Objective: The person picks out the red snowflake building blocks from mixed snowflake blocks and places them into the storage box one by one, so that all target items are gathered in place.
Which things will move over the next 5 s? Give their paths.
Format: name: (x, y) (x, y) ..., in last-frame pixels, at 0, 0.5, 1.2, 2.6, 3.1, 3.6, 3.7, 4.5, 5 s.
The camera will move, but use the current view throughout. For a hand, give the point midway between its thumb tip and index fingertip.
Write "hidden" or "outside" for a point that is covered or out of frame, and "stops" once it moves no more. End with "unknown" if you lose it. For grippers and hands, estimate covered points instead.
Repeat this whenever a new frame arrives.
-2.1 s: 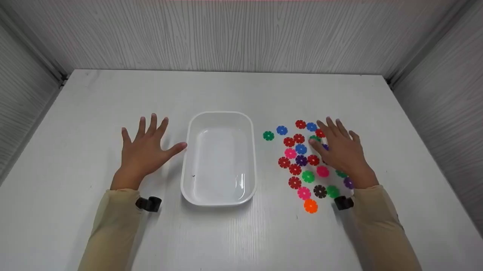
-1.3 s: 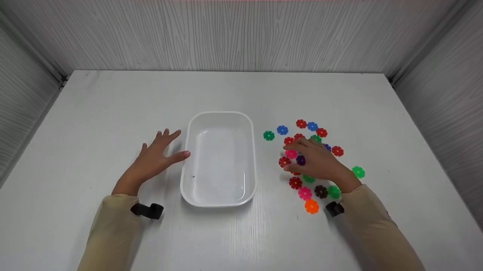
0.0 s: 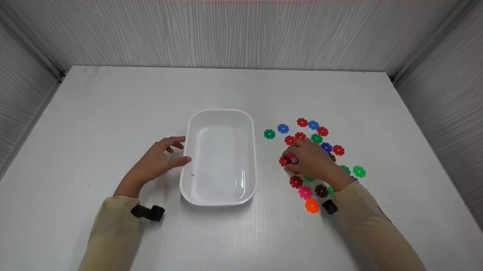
red snowflake block: (285, 160) (285, 163) (284, 163) (283, 167) (280, 158) (257, 160) (252, 161) (232, 175) (232, 175)
right hand: (282, 161) (283, 163) (284, 163) (281, 167) (279, 158) (256, 159) (251, 161) (249, 156) (284, 153)

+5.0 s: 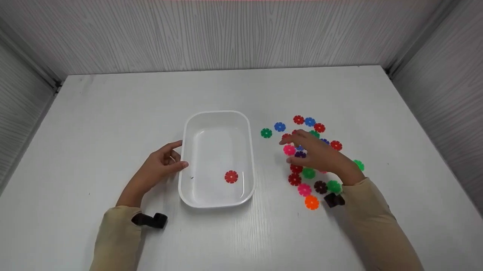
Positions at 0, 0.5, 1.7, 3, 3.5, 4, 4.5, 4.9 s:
red snowflake block: (297, 168) (297, 168) (297, 168) (295, 166) (284, 158) (260, 162) (246, 171) (235, 192)
right hand: (282, 151) (293, 155) (296, 165) (294, 168) (284, 160) (260, 163) (245, 172) (247, 169)

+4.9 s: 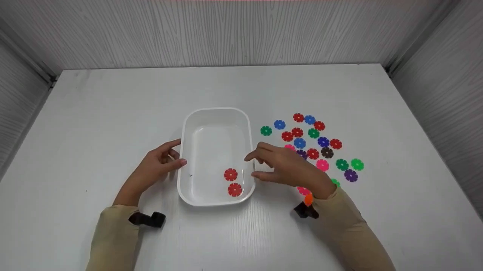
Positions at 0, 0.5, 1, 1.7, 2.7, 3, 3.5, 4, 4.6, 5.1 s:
red snowflake block: (293, 180) (293, 180) (293, 180) (291, 178) (290, 176) (287, 174) (287, 175) (289, 176) (295, 215) (295, 215)
right hand: (247, 167) (281, 163) (290, 176) (289, 178) (290, 176) (288, 174) (289, 176) (289, 176) (286, 179) (292, 205)

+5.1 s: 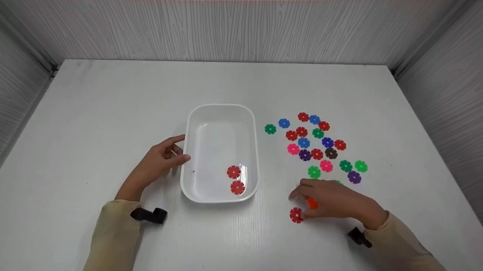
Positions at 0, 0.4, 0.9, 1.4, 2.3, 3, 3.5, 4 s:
red snowflake block: (297, 215) (297, 215) (296, 214) (291, 187) (253, 141) (235, 148) stops
right hand: (294, 205) (296, 213) (294, 213) (291, 188) (252, 142) (241, 129) (276, 120) (292, 125)

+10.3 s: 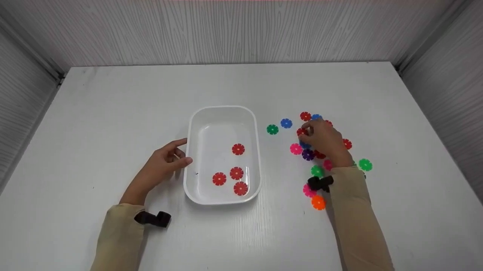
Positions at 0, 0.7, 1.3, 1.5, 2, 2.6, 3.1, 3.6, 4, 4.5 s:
red snowflake block: (302, 132) (297, 128) (267, 127) (256, 129) (229, 139) (225, 156) stops
right hand: (298, 132) (293, 127) (263, 126) (252, 127) (226, 138) (224, 136) (265, 121) (298, 129) (311, 140) (319, 150)

